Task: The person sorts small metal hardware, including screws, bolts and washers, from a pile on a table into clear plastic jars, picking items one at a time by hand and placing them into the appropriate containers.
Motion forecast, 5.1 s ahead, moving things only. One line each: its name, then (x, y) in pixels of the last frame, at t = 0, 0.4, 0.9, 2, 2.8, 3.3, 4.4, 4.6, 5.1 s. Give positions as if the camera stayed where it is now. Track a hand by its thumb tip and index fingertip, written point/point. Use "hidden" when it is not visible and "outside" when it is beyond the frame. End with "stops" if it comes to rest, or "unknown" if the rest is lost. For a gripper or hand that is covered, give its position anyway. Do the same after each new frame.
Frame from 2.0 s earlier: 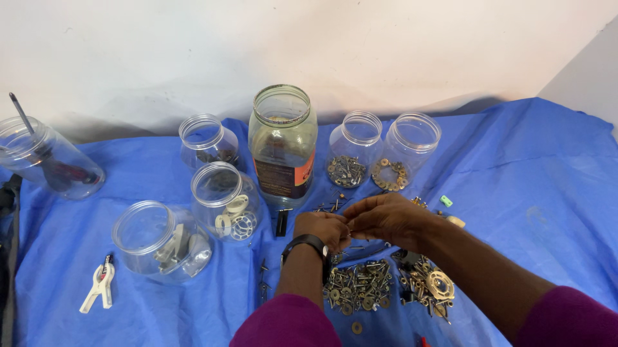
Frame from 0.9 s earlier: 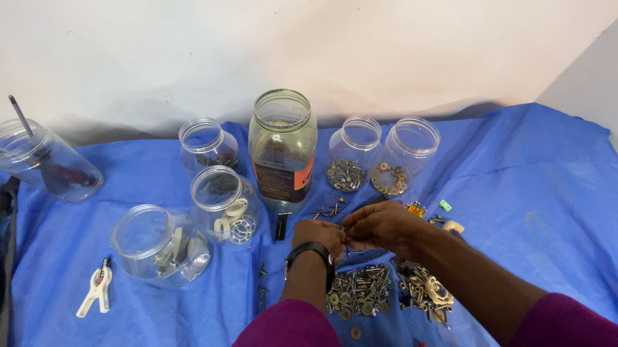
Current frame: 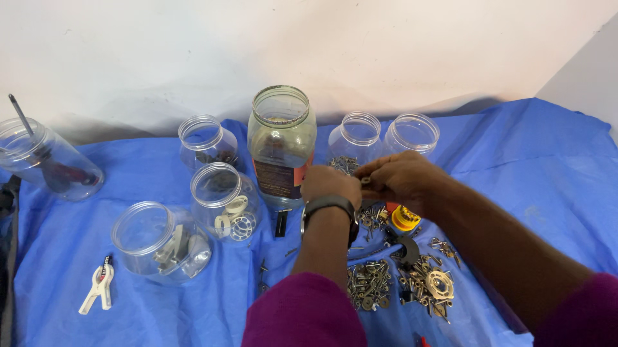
small bunch of screws and nuts: (365, 180) (385, 126) hidden hidden hidden hidden hidden hidden hidden
left hand: (348, 178)/(336, 180) (367, 123)/(344, 124) (367, 111)/(354, 112) (330, 238)/(316, 228) (307, 270)/(299, 231) (301, 277)/(298, 235) (299, 275)/(297, 238) (304, 277)/(296, 239) (327, 226)/(338, 224)
right hand: (369, 181)/(357, 176) (391, 129)/(374, 120) (382, 116)/(365, 113) (364, 232)/(353, 227) (343, 265)/(331, 234) (336, 295)/(327, 274) (371, 265)/(367, 259) (363, 252)/(360, 251) (341, 226)/(331, 224)

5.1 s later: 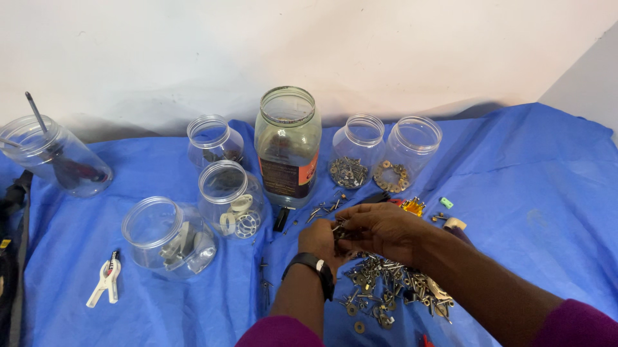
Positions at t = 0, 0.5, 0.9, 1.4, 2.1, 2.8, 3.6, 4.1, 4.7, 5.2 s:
handful of metal screws: (341, 230) (342, 229) (343, 230) (345, 232) (349, 230) (346, 229) (344, 235) (348, 237) (350, 231) (367, 186)
left hand: (332, 224)/(343, 221) (335, 226)/(340, 221) (336, 223)/(339, 222) (341, 229)/(342, 224) (340, 229)/(338, 223) (338, 226)/(337, 225) (341, 226)/(341, 218) (347, 232)/(348, 227) (350, 220)/(346, 224) (362, 183)/(356, 181)
right hand: (346, 222)/(336, 221) (356, 230)/(346, 219) (355, 229)/(348, 221) (353, 225)/(348, 217) (358, 224)/(350, 219) (354, 228)/(349, 220) (350, 227)/(341, 227) (350, 224)/(349, 229) (352, 218)/(349, 222) (366, 176)/(360, 182)

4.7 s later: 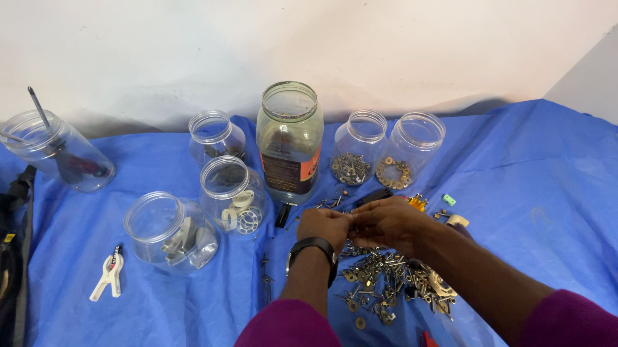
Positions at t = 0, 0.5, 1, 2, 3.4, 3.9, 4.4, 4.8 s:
handful of metal screws: (351, 228) (369, 184) hidden hidden hidden hidden hidden hidden
left hand: (352, 218)/(348, 222) (365, 180)/(358, 179) (384, 115)/(363, 120) (372, 72)/(371, 90) (309, 226)/(308, 227) (304, 249)/(295, 239) (304, 250)/(293, 238) (330, 216)/(341, 224)
right hand: (354, 215)/(351, 220) (368, 174)/(362, 179) (398, 113)/(380, 120) (402, 96)/(382, 101) (343, 235)/(321, 223) (353, 269)/(331, 241) (364, 247)/(358, 241) (348, 226)/(344, 224)

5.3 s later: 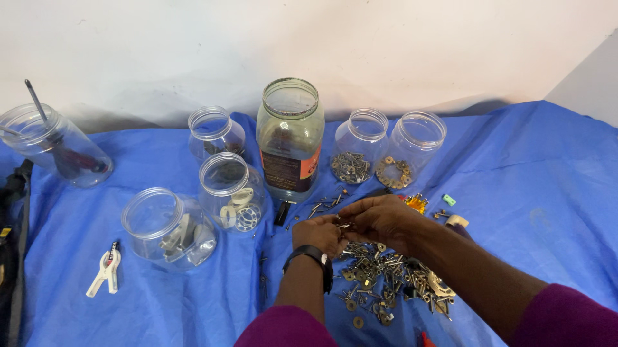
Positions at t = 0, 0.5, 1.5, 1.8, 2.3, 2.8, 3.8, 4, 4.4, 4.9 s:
small bunch of brownish washers: hidden hidden hidden hidden hidden hidden hidden (364, 220) (373, 219) (384, 217)
left hand: (341, 227)/(341, 217) (345, 225)/(341, 220) (328, 226)/(331, 220) (325, 234)/(329, 228) (325, 245)/(325, 237) (338, 254)/(336, 251) (331, 230)/(330, 230) (329, 225)/(328, 226) (325, 215)/(324, 221) (341, 213)/(341, 219)
right hand: (352, 223)/(342, 217) (349, 221)/(345, 219) (359, 219)/(360, 222) (352, 223)/(351, 225) (337, 239)/(333, 235) (354, 215)/(354, 221) (355, 238)/(363, 239) (358, 226)/(358, 215) (352, 236)/(358, 232) (378, 216)/(381, 219)

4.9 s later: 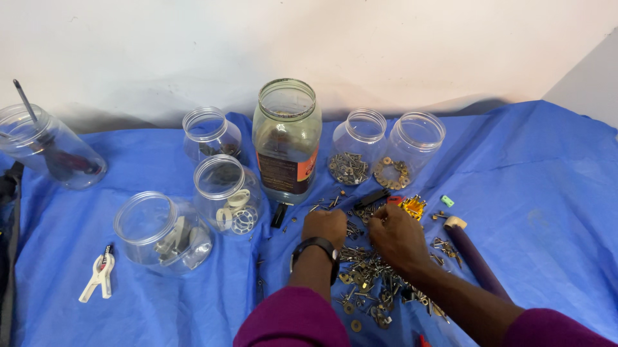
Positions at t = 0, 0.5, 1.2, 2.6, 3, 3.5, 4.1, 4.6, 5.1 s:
small bunch of brownish washers: (380, 219) (377, 217) (372, 220) hidden hidden hidden hidden hidden (444, 112)
left hand: (337, 215)/(337, 220) (359, 218)/(355, 208) (362, 220)/(362, 212) (323, 217)/(328, 217) (342, 209)/(346, 198) (362, 188)/(353, 168) (370, 160)/(367, 168) (411, 122)/(403, 116) (424, 104)/(428, 104)
right hand: (374, 218)/(377, 220) (367, 218)/(368, 215) (363, 219)/(366, 219) (356, 213)/(358, 226) (356, 200)/(344, 204) (356, 183)/(349, 185) (375, 162)/(359, 164) (421, 120)/(406, 114) (448, 111)/(433, 106)

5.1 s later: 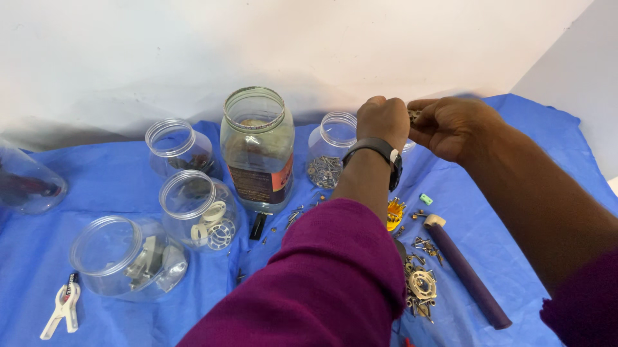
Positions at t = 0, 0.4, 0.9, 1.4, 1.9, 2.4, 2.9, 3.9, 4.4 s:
left hand: (393, 110)/(398, 108) (392, 112)/(401, 110) (376, 156)/(388, 154) (322, 235)/(299, 231) (332, 250)/(316, 248) (323, 253)/(324, 242) (309, 230)/(312, 220) (303, 246)/(306, 232) (304, 230)/(308, 228)
right hand: (417, 116)/(403, 110) (415, 122)/(399, 112) (399, 139)/(387, 135) (363, 242)/(361, 233) (331, 259)/(330, 260) (321, 249)/(307, 243) (325, 225)/(317, 219) (342, 234)/(336, 226) (338, 233)/(330, 220)

